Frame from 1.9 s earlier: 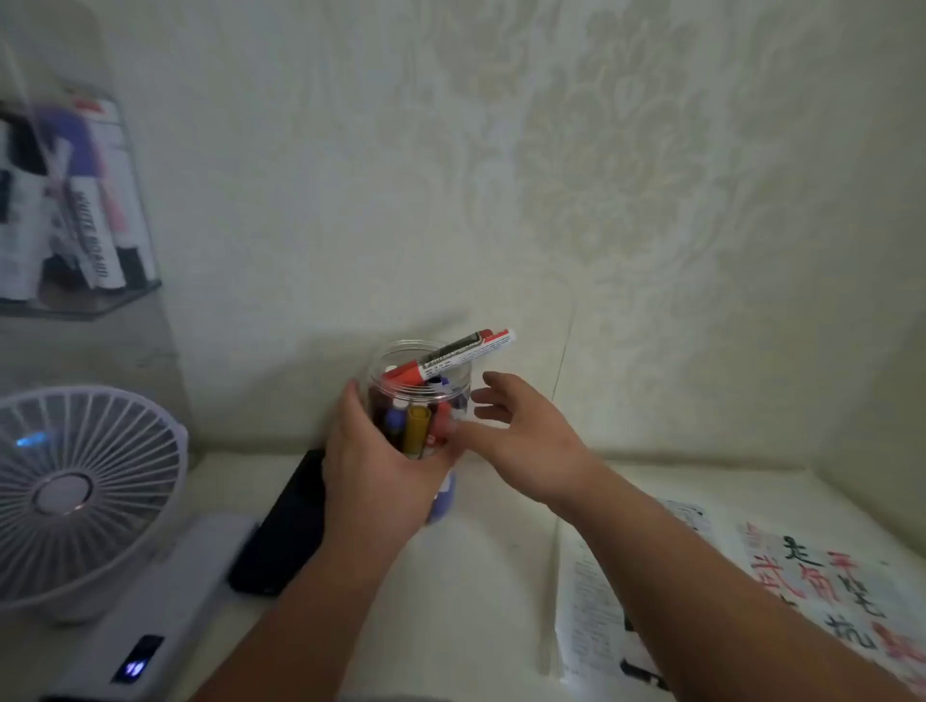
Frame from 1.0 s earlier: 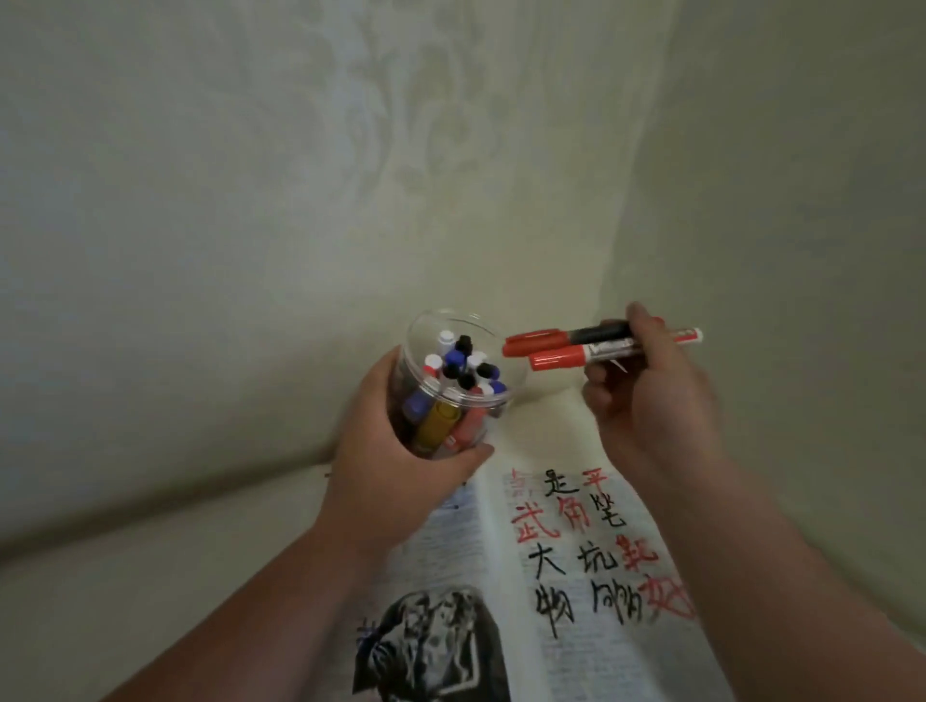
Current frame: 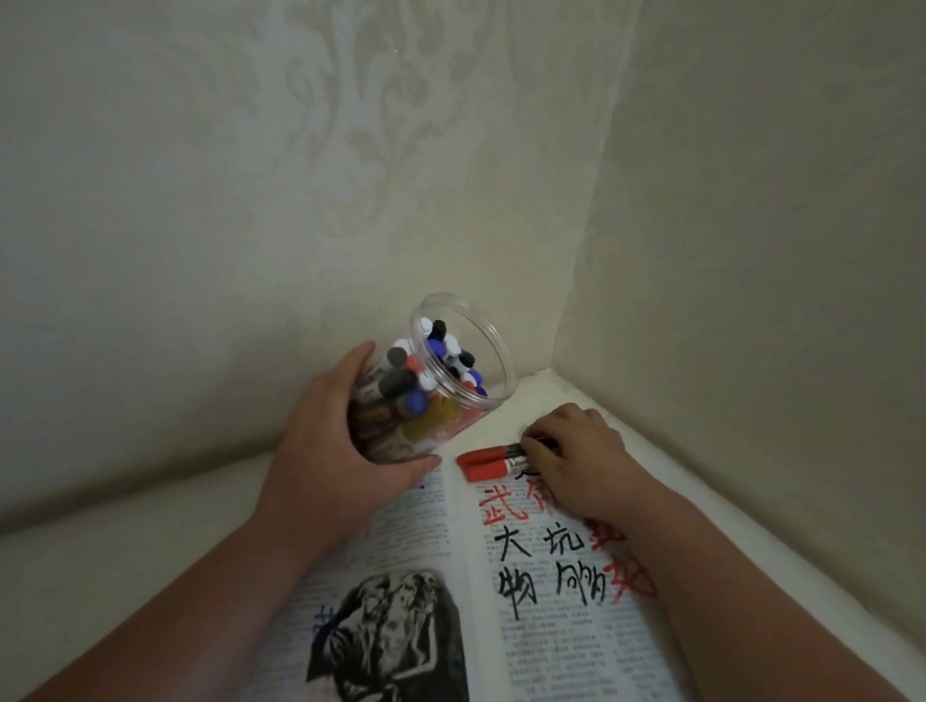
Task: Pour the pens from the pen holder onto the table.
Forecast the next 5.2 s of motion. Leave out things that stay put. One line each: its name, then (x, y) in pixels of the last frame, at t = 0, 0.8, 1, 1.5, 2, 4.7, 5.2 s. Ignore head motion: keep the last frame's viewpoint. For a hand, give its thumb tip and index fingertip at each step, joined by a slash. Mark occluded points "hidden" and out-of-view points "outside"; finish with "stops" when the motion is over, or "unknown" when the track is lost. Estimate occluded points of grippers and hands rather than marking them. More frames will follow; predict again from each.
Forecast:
clear plastic pen jar: (431, 382) (514, 385) (533, 370) (493, 355) (404, 355) (233, 488) (297, 517)
bunch of assorted markers: (420, 391) (513, 390) (520, 375) (507, 378) (520, 408) (538, 424) (538, 424)
black marker with red cap: (503, 453) (511, 472) stops
white marker with red cap: (509, 468) (588, 503) stops
white marker with black cap: hidden hidden hidden hidden hidden (403, 569) (419, 546)
left hand: (435, 466)/(373, 344) (506, 432)/(503, 317) (522, 398)/(474, 285) (489, 358)/(432, 296) (408, 337)/(332, 286) (184, 536)/(162, 476) (275, 617)/(245, 402)
right hand: (523, 436)/(523, 440) (568, 330)/(546, 343) (593, 346)/(552, 358) (594, 367)/(552, 357) (560, 370)/(561, 372) (408, 585)/(430, 548) (409, 560)/(413, 547)

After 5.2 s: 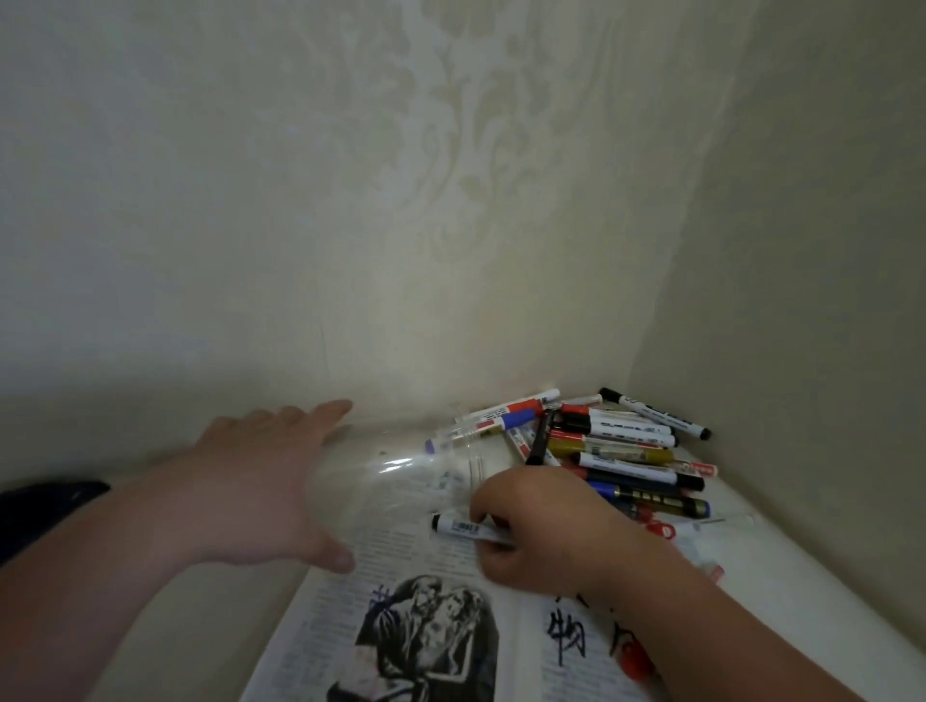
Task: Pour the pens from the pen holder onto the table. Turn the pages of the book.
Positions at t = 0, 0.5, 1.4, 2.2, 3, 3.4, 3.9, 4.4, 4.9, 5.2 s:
clear plastic pen jar: (394, 481) (249, 445) (434, 418) (380, 396) stops
black marker with red cap: (571, 487) (571, 487) (571, 487) (577, 507) (567, 489) (605, 491) stops
white marker with red cap: (639, 654) (639, 654) (581, 499) (592, 530) (590, 519) (627, 519) (631, 527) stops
open book with printed pages: (514, 615) (514, 615) (514, 615) (514, 615) (514, 615) (514, 615) (514, 615) (514, 615) (562, 674) (520, 664)
white marker with black cap: (485, 531) (565, 443) (628, 509) (624, 538) (618, 546) (664, 545) (670, 557) stops
left hand: (367, 560)/(359, 387) (298, 554)/(256, 438) (453, 484)/(425, 389) (422, 453)/(362, 383) (612, 688)/(578, 627) (602, 660)/(625, 583) (600, 665)/(597, 556) (608, 657)/(601, 533) (573, 486)/(580, 479) (587, 457)/(588, 391)
right hand: (475, 541)/(479, 532) (546, 462)/(531, 450) (614, 503)/(617, 509) (613, 525)/(603, 499) (588, 523)/(576, 493) (625, 525)/(618, 498) (621, 562)/(630, 540) (629, 559)/(658, 539) (678, 531)/(608, 576) (545, 668)/(498, 611)

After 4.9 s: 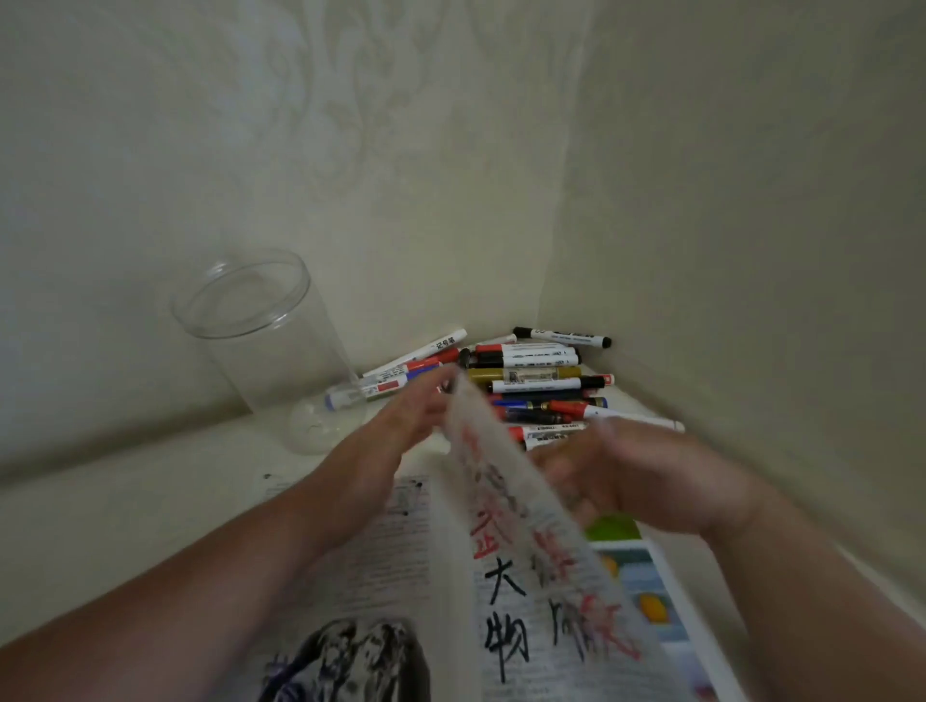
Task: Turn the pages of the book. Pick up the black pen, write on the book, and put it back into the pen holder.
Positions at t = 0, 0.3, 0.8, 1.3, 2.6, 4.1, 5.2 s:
open book with printed pages: (477, 579) (443, 583) (455, 598) (451, 593) (481, 585) (460, 570) (460, 570)
white marker with black cap: (550, 444) (550, 444) (550, 444) hidden hidden (548, 401) (504, 402)
left hand: (466, 403)/(483, 402) (466, 367)/(469, 308) (478, 497)/(465, 455) (502, 497)/(505, 434) (406, 499)/(412, 463) (504, 571)/(473, 480) (514, 476)/(504, 414)
right hand: (559, 423)/(506, 480) (460, 577)/(412, 537) (517, 494)/(515, 455) (544, 444)/(571, 444) (549, 438)/(522, 434) (548, 391)/(549, 407) (508, 419)/(512, 417)

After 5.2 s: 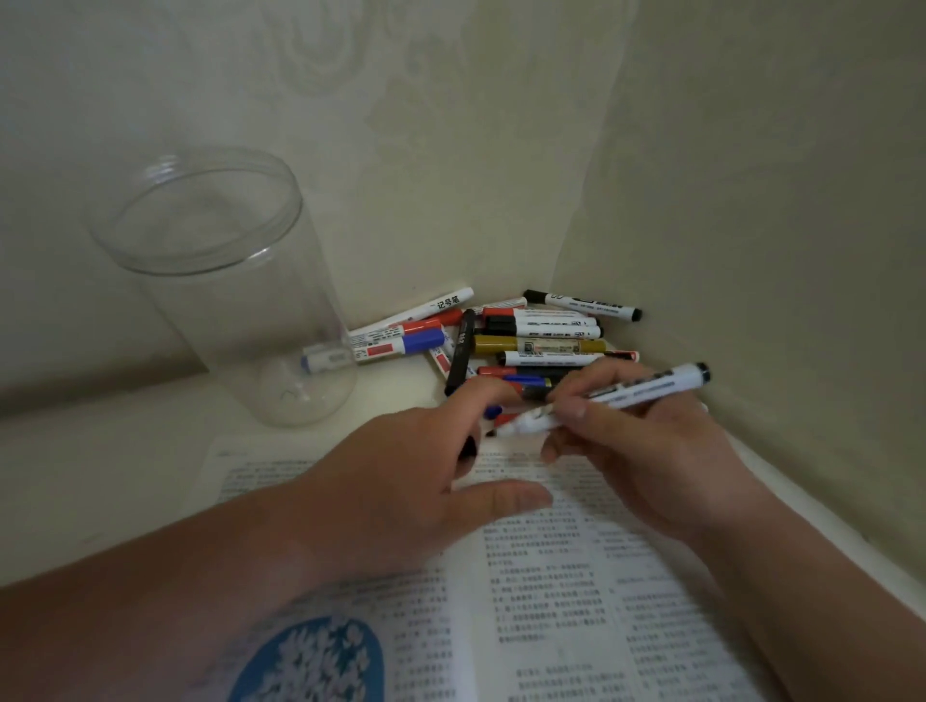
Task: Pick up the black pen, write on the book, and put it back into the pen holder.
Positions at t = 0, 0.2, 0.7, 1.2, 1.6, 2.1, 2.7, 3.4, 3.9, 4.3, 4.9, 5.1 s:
white marker with black cap: (600, 401) (665, 377) (574, 391) (573, 400) (580, 394) (568, 405) (566, 412) (579, 409) (586, 398) (597, 392) (619, 374) (619, 372)
left hand: (558, 485)/(539, 400) (528, 558)/(510, 417) (526, 529)/(496, 410) (527, 523)/(495, 411) (524, 523)/(493, 411) (526, 522)/(496, 413) (527, 523)/(496, 415) (526, 525)/(495, 415) (528, 526)/(497, 411) (530, 528)/(500, 409) (500, 409)/(515, 340) (499, 444)/(532, 344)
right hand: (557, 411)/(551, 404) (618, 378)/(624, 383) (513, 430)/(519, 425) (512, 422)/(521, 429) (526, 431)/(533, 437) (502, 430)/(514, 439) (500, 443)/(512, 449) (511, 441)/(527, 450) (531, 442)/(552, 445) (547, 436)/(564, 440) (558, 410)/(563, 394) (562, 398)/(561, 387)

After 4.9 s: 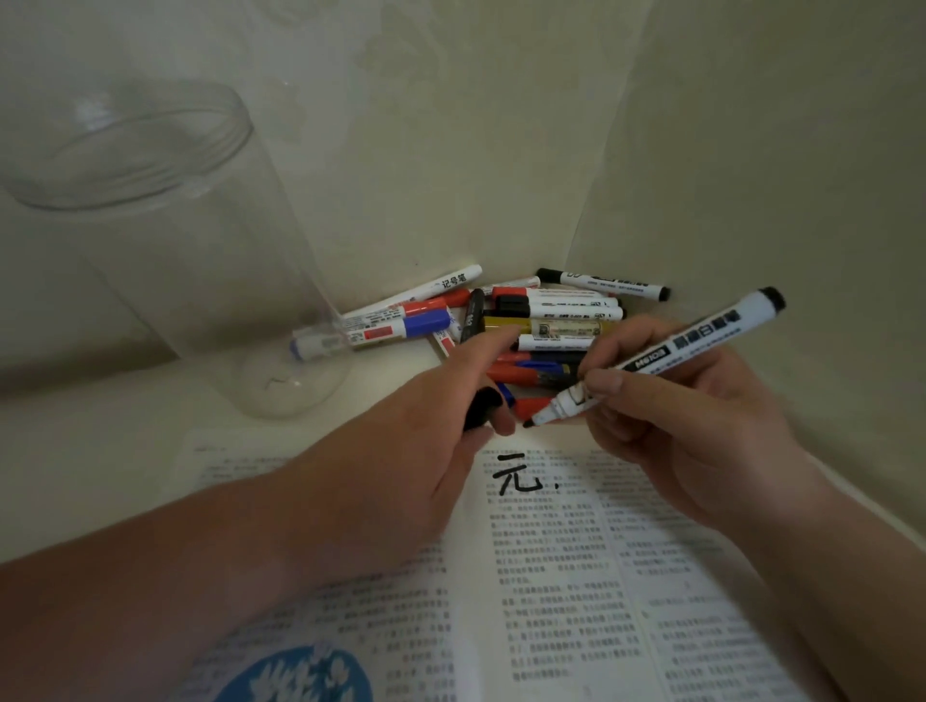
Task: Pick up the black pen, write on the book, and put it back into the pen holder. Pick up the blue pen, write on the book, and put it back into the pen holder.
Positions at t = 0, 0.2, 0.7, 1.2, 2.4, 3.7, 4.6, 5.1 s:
white marker with black cap: (658, 358) (660, 355) (614, 381) (587, 367) (298, 248) (176, 317) stops
white marker with blue cap: (370, 334) (370, 334) (370, 334) (370, 334) (370, 334) (370, 334) (566, 257) (572, 399)
left hand: (515, 399)/(532, 318) (514, 439)/(555, 322) (536, 424)/(534, 402) (511, 407)/(516, 393) (485, 413)/(484, 394) (485, 419)/(484, 405) (499, 379)/(477, 354) (521, 424)/(532, 416)
right hand: (588, 401)/(591, 381) (594, 386)/(590, 373) (560, 384)/(558, 385) (535, 363)/(537, 399) (210, 81)/(193, 60) (247, 139)/(218, 76) (513, 304)/(525, 294) (509, 394)/(545, 404)

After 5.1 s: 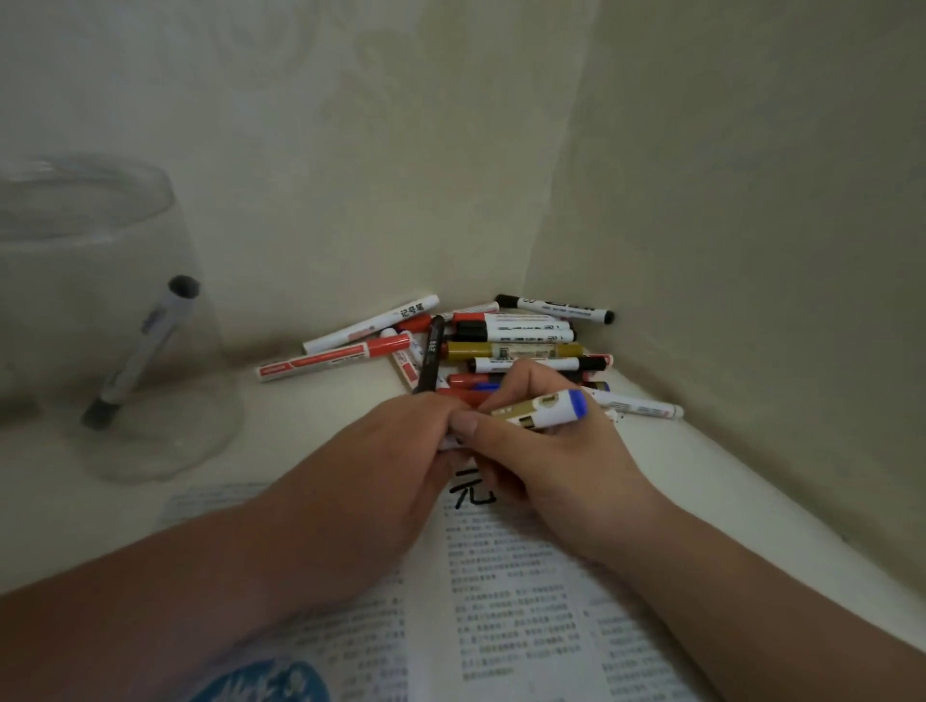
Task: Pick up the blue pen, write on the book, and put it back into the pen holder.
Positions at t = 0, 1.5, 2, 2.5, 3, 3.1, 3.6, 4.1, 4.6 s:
white marker with blue cap: (514, 417) (590, 415) (593, 413) (605, 408) (610, 402) (603, 413) (601, 418) (608, 417) (602, 437)
left hand: (470, 441)/(482, 434) (456, 448)/(479, 411) (452, 456)/(471, 426) (451, 440)/(481, 407) (448, 443)/(478, 415) (448, 445)/(478, 416) (448, 453)/(475, 421) stops
right hand: (458, 414)/(491, 422) (531, 447)/(539, 445) (537, 446)/(552, 447) (548, 442)/(565, 442) (553, 439)/(569, 440) (545, 448)/(561, 447) (544, 459)/(565, 460) (548, 461)/(567, 460) (542, 478)/(558, 477)

